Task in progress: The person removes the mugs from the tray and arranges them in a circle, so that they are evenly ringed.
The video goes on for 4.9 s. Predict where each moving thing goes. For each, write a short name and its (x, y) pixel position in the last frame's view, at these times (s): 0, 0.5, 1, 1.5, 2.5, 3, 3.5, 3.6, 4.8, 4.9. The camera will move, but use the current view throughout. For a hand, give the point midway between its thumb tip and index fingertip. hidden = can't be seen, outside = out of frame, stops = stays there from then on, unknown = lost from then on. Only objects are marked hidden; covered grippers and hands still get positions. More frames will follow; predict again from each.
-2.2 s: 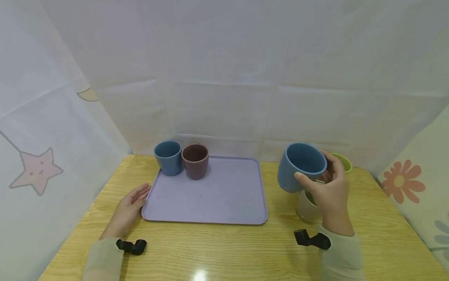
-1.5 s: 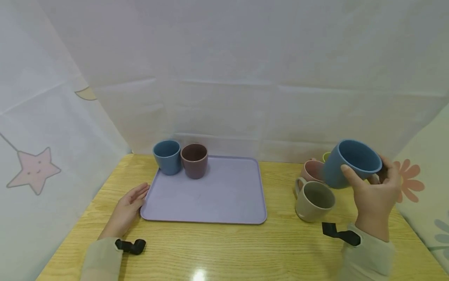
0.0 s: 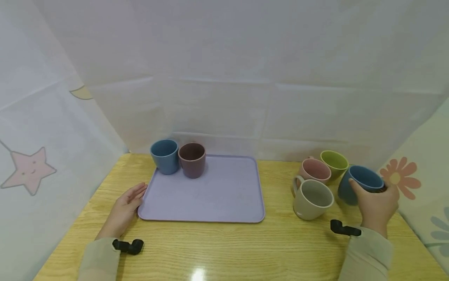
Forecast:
right hand: (359, 178) (356, 182) (359, 184) (357, 183) (359, 163) (320, 158) (281, 163) (271, 165) (203, 165) (201, 163)

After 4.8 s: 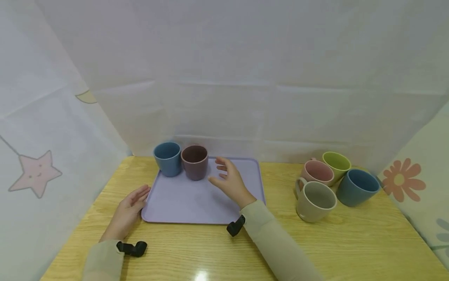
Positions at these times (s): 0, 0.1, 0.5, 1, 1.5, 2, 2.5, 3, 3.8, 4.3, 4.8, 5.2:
brown mug: (195, 162) (195, 162) (195, 162) (195, 162) (197, 162) (201, 163) (205, 169) (215, 178) (239, 187) (268, 175) (313, 171) (351, 171)
right hand: (206, 167) (203, 165) (194, 159) (190, 157) (192, 158) (197, 160) (201, 167) (210, 175) (235, 183) (265, 173) (313, 168) (351, 169)

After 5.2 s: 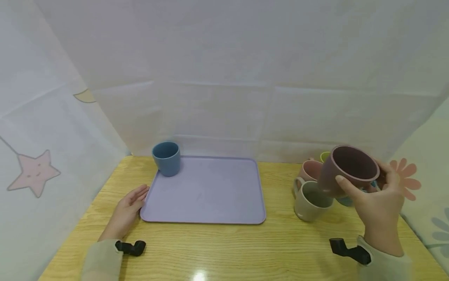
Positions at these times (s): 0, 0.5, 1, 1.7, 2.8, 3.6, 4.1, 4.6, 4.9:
brown mug: (348, 171) (373, 187) (373, 197) (373, 212) (371, 215) stops
right hand: (348, 169) (375, 181) (379, 191) (377, 208) (373, 212) (370, 210) (372, 209) (370, 201) (332, 193)

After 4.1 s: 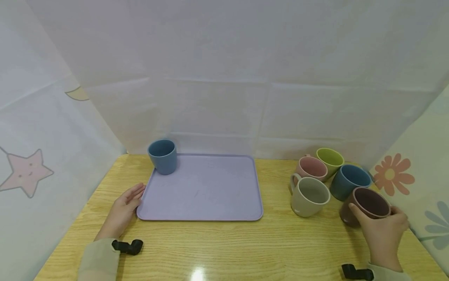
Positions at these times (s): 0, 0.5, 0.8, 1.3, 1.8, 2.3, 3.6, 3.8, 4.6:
blue mug: (163, 157) (163, 157) (163, 157) (163, 157) (163, 157) (163, 157) (166, 156) (169, 157) (173, 157)
right hand: (367, 205) (365, 197) (328, 189) (273, 175) (228, 167) (192, 161) (161, 163) (163, 163) (168, 157)

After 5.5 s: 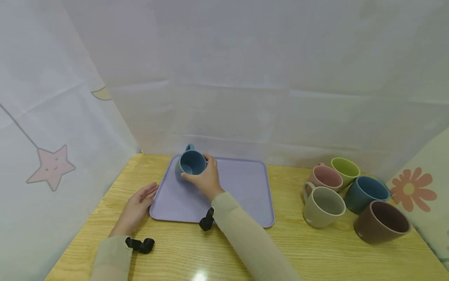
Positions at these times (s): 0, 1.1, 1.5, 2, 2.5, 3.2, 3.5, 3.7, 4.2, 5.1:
blue mug: (192, 165) (223, 186) (239, 195) (270, 215) (309, 236) (354, 254) (362, 251) (362, 247) (359, 242) (360, 237)
right hand: (187, 163) (217, 181) (235, 190) (265, 210) (304, 231) (349, 248) (357, 243) (358, 239) (358, 235) (368, 233)

